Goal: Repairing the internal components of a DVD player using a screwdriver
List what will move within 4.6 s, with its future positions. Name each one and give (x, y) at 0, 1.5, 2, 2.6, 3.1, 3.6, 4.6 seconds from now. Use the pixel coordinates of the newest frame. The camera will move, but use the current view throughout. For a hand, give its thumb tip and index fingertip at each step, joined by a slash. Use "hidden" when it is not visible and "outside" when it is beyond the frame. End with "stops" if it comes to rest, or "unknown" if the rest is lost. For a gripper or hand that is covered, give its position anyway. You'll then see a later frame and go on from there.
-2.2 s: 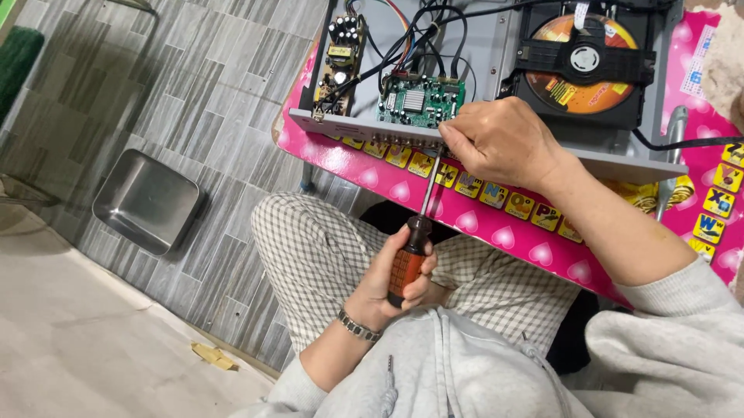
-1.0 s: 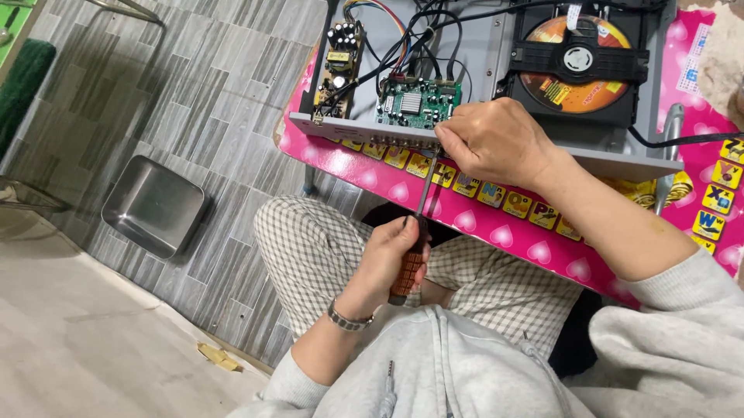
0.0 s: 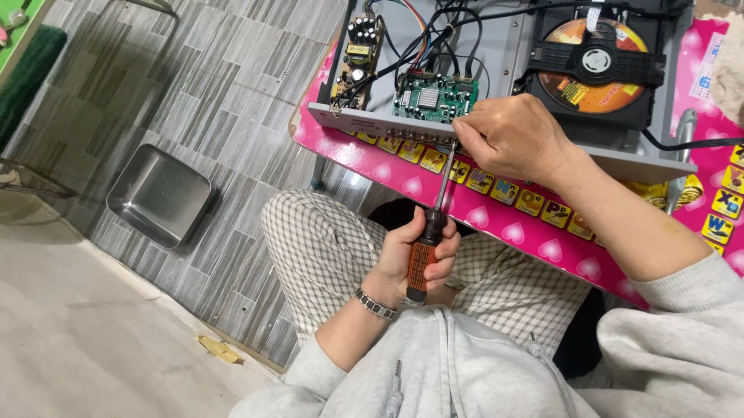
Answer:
left hand: (416, 205)/(446, 230) (434, 197)/(449, 215) (423, 192)/(444, 214) (442, 261)/(427, 230) (435, 248)/(416, 237) (410, 228)/(425, 238) (421, 226)/(429, 236)
right hand: (456, 120)/(476, 142) (458, 119)/(479, 144) (459, 164)/(430, 151) (452, 181)/(439, 161) (488, 126)/(524, 140) stops

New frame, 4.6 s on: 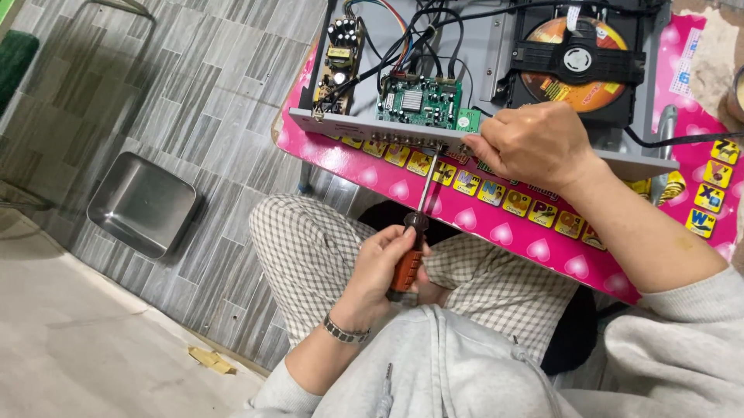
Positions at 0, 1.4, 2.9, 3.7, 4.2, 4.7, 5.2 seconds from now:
left hand: (408, 228)/(417, 238) (416, 214)/(439, 235) (422, 244)/(393, 230) (429, 256)/(401, 237) (420, 252)/(396, 234) (402, 234)/(415, 240) (401, 224)/(421, 244)
right hand: (467, 130)/(506, 145) (439, 199)/(421, 188) (474, 133)/(515, 149) (467, 117)/(461, 124) (462, 121)/(456, 123) (461, 134)/(450, 121) (462, 138)/(453, 125)

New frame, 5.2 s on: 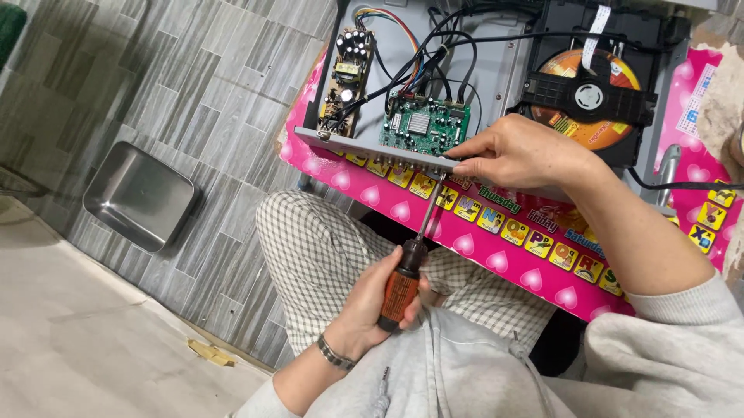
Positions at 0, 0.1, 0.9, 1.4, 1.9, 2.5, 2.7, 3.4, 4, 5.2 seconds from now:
orange and black screwdriver: (415, 251) (415, 252) (411, 249) (410, 250) (409, 246) (405, 247) (404, 242) (409, 254) (408, 252) (392, 255)
left hand: (399, 253)/(417, 273) (414, 272)/(415, 273) (404, 255)/(404, 259) (402, 256)/(407, 260) (403, 260)/(401, 254) (384, 244)/(403, 244) (405, 256)/(399, 246) (418, 284)/(400, 249) (417, 281)/(399, 246) (398, 281)/(384, 248)
right hand: (462, 173)/(452, 156) (461, 175)/(453, 158) (461, 175)/(451, 163) (461, 175)/(452, 163) (461, 172)/(452, 161) (459, 173)/(448, 157) (464, 174)/(455, 158) (464, 192)/(460, 185) (461, 194)/(448, 182) (449, 168)/(445, 175)

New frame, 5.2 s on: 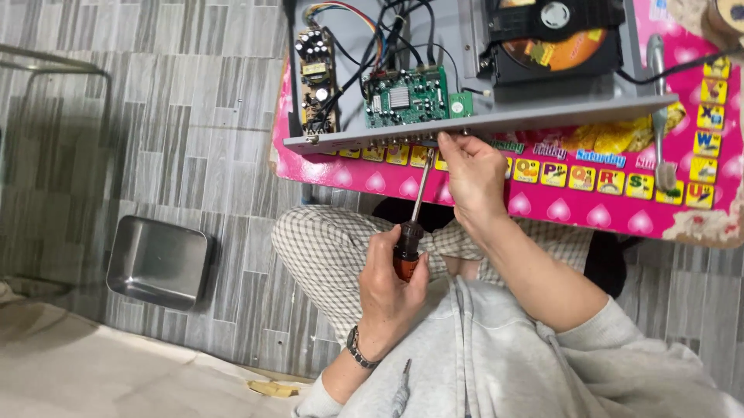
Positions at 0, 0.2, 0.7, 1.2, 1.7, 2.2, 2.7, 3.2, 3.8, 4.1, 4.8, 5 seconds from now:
orange and black screwdriver: (410, 231) (406, 232) (409, 231) (400, 234) (406, 239) (397, 244) (394, 248) (409, 242) (399, 230) (399, 226) stops
open silver DVD player: (465, 37) (465, 37) (465, 37) (465, 37) (465, 37) (465, 37) (469, 43) (470, 41) (467, 57) (463, 58) stops
left hand: (422, 256)/(401, 226) (416, 256)/(397, 228) (421, 257)/(399, 226) (414, 263)/(390, 233) (420, 265)/(396, 237) (412, 269)/(387, 241) (409, 275)/(383, 247) (423, 270)/(400, 240) (416, 259)/(389, 231) (417, 253)/(390, 227) stops
right hand: (443, 133)/(441, 142) (441, 139)/(440, 142) (535, 161)/(513, 151) outside outside (630, 50)/(622, 51) (459, 131)/(455, 117) (455, 106)/(453, 101) (460, 103)/(452, 92) (460, 109)/(451, 96) (458, 117)/(449, 105) (459, 117)/(449, 105)

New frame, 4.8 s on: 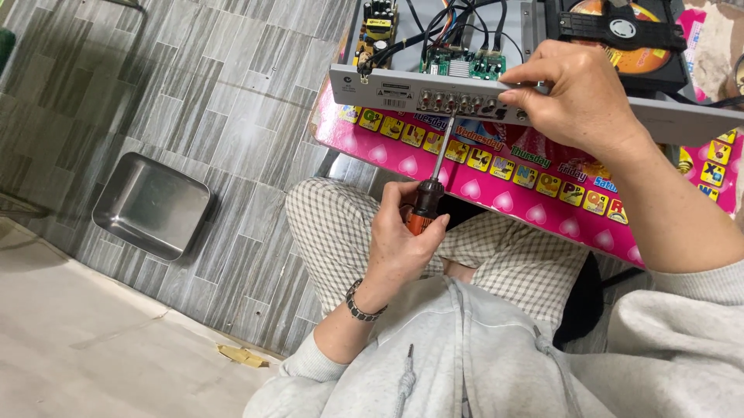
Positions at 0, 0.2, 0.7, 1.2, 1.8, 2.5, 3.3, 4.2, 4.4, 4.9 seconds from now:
open silver DVD player: (529, 33) (531, 30) (537, 22) (537, 17) outside stops
left hand: (443, 220)/(422, 188) (443, 218)/(421, 188) (435, 218)/(417, 183) (437, 218)/(417, 184) (438, 217)/(419, 183) (429, 209)/(419, 180) (436, 198)/(425, 190) (428, 184)/(420, 196) (422, 185)/(426, 202) (438, 192)/(439, 207)
right hand: (510, 95)/(506, 80) (512, 95)/(506, 80) (510, 105)/(505, 91) (506, 105)/(502, 93) (504, 107)/(500, 93) (501, 108)/(501, 99) (489, 109)/(486, 94) (464, 92)/(459, 83) (464, 92)/(457, 86) (458, 89)/(453, 84)

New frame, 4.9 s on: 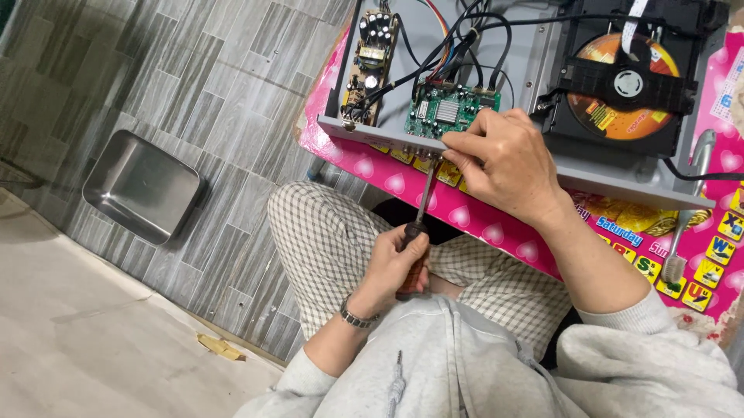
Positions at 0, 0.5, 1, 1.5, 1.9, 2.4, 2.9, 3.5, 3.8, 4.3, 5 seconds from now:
orange and black screwdriver: (416, 231) (411, 231) (415, 234) (398, 228) (398, 242) (398, 243) (390, 233) (398, 237) (400, 240) (400, 222) (410, 224)
left hand: (424, 234)/(424, 247) (410, 223)/(420, 248) (396, 217)/(415, 252) (396, 229)/(399, 223) (382, 225)/(412, 237) (395, 232)/(410, 237) (391, 232)/(396, 234) (417, 241)/(409, 242) (405, 226)/(413, 245) (415, 215)/(401, 221) (406, 206)/(416, 232)
right hand: (445, 149)/(441, 143) (446, 151)/(440, 144) (446, 150)/(442, 146) (450, 155)/(449, 156) (435, 161)/(433, 160) (436, 160)/(436, 162) (436, 160)/(437, 160) (439, 160)/(438, 159) (439, 162)/(438, 162) (436, 159)/(435, 152) (438, 158)/(435, 148)

